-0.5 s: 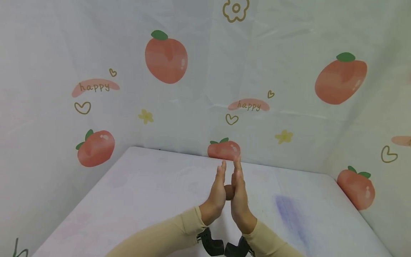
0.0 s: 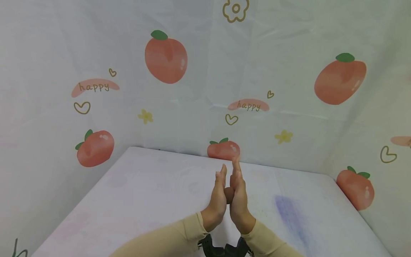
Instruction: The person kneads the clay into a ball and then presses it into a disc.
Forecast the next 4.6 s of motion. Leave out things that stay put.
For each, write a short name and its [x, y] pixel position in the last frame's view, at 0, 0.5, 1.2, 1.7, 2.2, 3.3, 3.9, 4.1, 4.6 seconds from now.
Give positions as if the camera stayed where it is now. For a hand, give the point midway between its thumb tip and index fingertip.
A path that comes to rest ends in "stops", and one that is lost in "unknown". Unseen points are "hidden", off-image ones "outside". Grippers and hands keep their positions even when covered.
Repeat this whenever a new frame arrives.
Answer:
left hand: [220, 169] [216, 160] [223, 172] [224, 170] [215, 159] [216, 165] [220, 178] [220, 174] [212, 163]
right hand: [237, 165] [232, 173] [242, 163] [242, 159] [228, 170] [224, 179] [234, 167] [231, 170] [224, 179]

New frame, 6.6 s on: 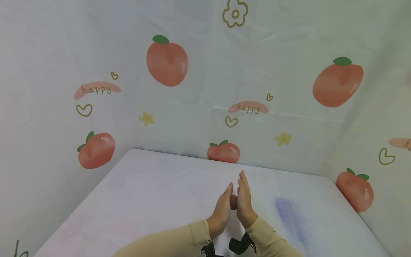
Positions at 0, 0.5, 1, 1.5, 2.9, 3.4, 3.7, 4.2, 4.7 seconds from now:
brown clay ball: [234, 202] [226, 200] [227, 202] [228, 199] [234, 200] [226, 199] [227, 201] [235, 201] [225, 199]
left hand: [229, 185] [221, 170] [221, 182] [224, 178] [231, 184] [221, 170] [220, 177] [230, 187] [218, 169]
right hand: [239, 175] [228, 183] [229, 176] [231, 176] [237, 175] [226, 186] [228, 185] [237, 173] [225, 186]

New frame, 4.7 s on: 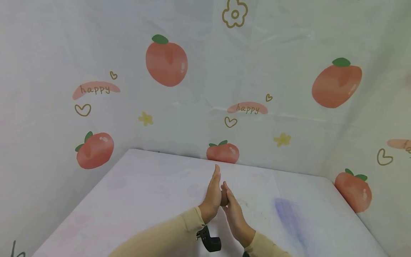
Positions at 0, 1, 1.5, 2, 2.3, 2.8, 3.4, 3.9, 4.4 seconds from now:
brown clay ball: [224, 199] [233, 199] [223, 199] [229, 200] [235, 202] [228, 200] [228, 203] [235, 204] [228, 201]
left hand: [217, 170] [227, 179] [216, 167] [222, 180] [230, 183] [223, 169] [221, 180] [231, 186] [225, 171]
right hand: [225, 186] [234, 177] [225, 186] [234, 176] [238, 174] [231, 185] [231, 182] [239, 175] [228, 185]

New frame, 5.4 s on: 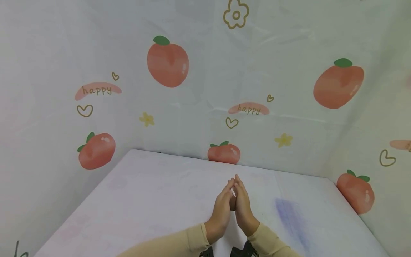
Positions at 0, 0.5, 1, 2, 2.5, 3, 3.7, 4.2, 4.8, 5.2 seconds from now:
left hand: [231, 185] [225, 178] [230, 190] [222, 173] [232, 186] [233, 179] [227, 180] [232, 185] [220, 170] [223, 182]
right hand: [234, 179] [228, 187] [239, 178] [231, 187] [240, 177] [238, 182] [233, 184] [239, 174] [229, 183] [232, 178]

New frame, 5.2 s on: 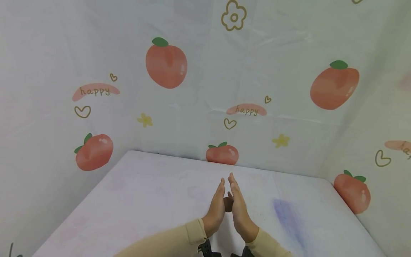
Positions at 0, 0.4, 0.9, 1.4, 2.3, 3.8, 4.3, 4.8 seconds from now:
left hand: [221, 182] [228, 184] [218, 171] [221, 182] [224, 177] [224, 177] [220, 184] [228, 190]
right hand: [230, 179] [236, 174] [226, 185] [228, 181] [229, 183] [228, 184] [227, 186] [234, 179]

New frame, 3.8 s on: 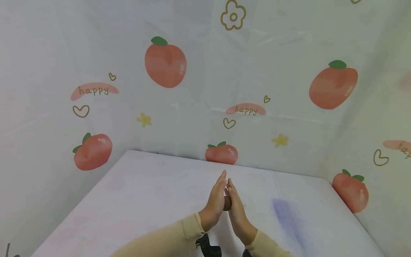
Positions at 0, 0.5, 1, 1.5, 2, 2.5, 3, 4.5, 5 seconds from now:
left hand: [224, 176] [220, 183] [227, 190] [224, 177] [219, 178] [225, 189] [230, 188] [225, 189] [228, 186]
right hand: [228, 184] [226, 186] [233, 179] [229, 183] [225, 186] [232, 175] [236, 175] [235, 178] [232, 181]

